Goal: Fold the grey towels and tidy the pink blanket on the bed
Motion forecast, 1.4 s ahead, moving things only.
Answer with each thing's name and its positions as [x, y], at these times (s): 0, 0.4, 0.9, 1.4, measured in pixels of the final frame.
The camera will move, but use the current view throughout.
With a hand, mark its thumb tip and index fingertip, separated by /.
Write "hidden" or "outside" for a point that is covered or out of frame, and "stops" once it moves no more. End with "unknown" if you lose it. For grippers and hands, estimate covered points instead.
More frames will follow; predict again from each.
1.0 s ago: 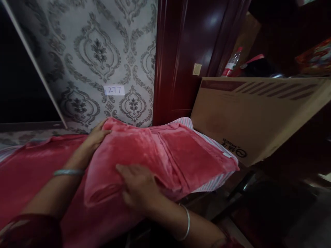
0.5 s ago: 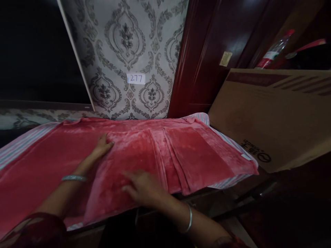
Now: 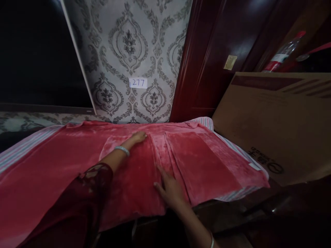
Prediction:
left hand: [148, 136]/[146, 137] [152, 135]/[152, 135] [153, 135]/[154, 133] [172, 140]/[171, 137]
right hand: [157, 184]/[158, 166] [159, 190]/[154, 172] [164, 187]/[159, 171] [190, 182]/[182, 172]

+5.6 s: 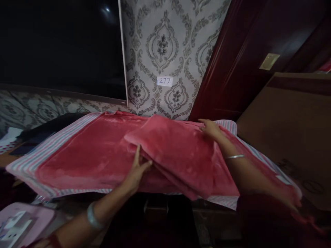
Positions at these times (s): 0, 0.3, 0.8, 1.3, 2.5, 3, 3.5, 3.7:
folded pink plush blanket: [175, 153] [169, 156] [171, 154] [172, 153] [157, 117] [148, 149] [150, 152] [150, 152]
left hand: [150, 158]/[138, 142] [131, 154]/[125, 148] unknown
right hand: [197, 129]/[194, 122] [191, 173]/[189, 161] [189, 192]/[200, 178] [202, 191]/[203, 175] [214, 112]/[214, 103] [188, 177]/[182, 170] [166, 141]/[166, 133] [160, 130]/[163, 125]

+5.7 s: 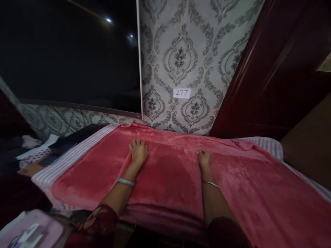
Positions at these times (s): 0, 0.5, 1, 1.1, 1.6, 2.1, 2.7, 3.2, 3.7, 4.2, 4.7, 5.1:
folded pink plush blanket: [167, 179] [167, 179] [164, 176] [163, 173] [164, 172] [161, 175] [162, 173] [161, 173] [161, 173] [161, 173] [163, 173] [164, 176]
left hand: [145, 145]/[144, 141] [140, 143]/[138, 146] [141, 141]/[140, 144] [139, 143]/[138, 146] [126, 180]/[126, 180] [118, 182]/[120, 171] [113, 191]/[122, 182] [144, 182]/[148, 166] [164, 190]/[166, 172] [164, 186]/[164, 170] stops
right hand: [200, 152]/[198, 151] [201, 152]/[199, 151] [199, 152]/[200, 149] [201, 158]/[202, 153] [212, 197]/[212, 182] [209, 209]/[210, 193] [216, 220]/[206, 202] [206, 194]/[204, 176] [177, 189]/[178, 174] [198, 216]/[191, 201] [226, 212]/[219, 205] [229, 222]/[228, 222]

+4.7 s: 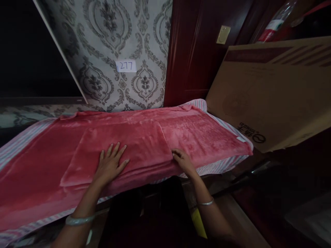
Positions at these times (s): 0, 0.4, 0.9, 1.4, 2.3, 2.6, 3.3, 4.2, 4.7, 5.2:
left hand: [127, 159]/[125, 147] [127, 159]/[125, 147] [107, 162]/[110, 153] [72, 181]/[77, 175] [119, 161]/[117, 148] [119, 163]/[118, 150] [137, 168]/[136, 155] [135, 165]/[132, 152] [130, 162]/[131, 152] [117, 139]/[111, 132]
right hand: [172, 154]/[169, 153] [172, 158]/[173, 159] [166, 162]/[169, 160] [162, 162]/[168, 165] [137, 155]/[137, 143] [137, 156]/[137, 145] [140, 159]/[135, 150] [120, 143]/[117, 136] [123, 137]/[121, 131] [140, 132]/[142, 126]

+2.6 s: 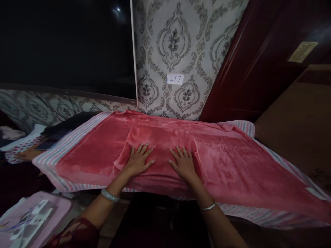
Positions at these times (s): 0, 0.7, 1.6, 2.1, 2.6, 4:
left hand: [153, 160]/[153, 148] [167, 172]/[167, 158] [165, 168]/[165, 154] [163, 163]/[164, 154] [153, 138]/[149, 130] [130, 149]/[127, 145]
right hand: [169, 160]/[170, 149] [171, 163]/[168, 153] [155, 142]/[154, 135] [160, 138]/[158, 131] [174, 137]/[176, 132] [194, 164]/[198, 153]

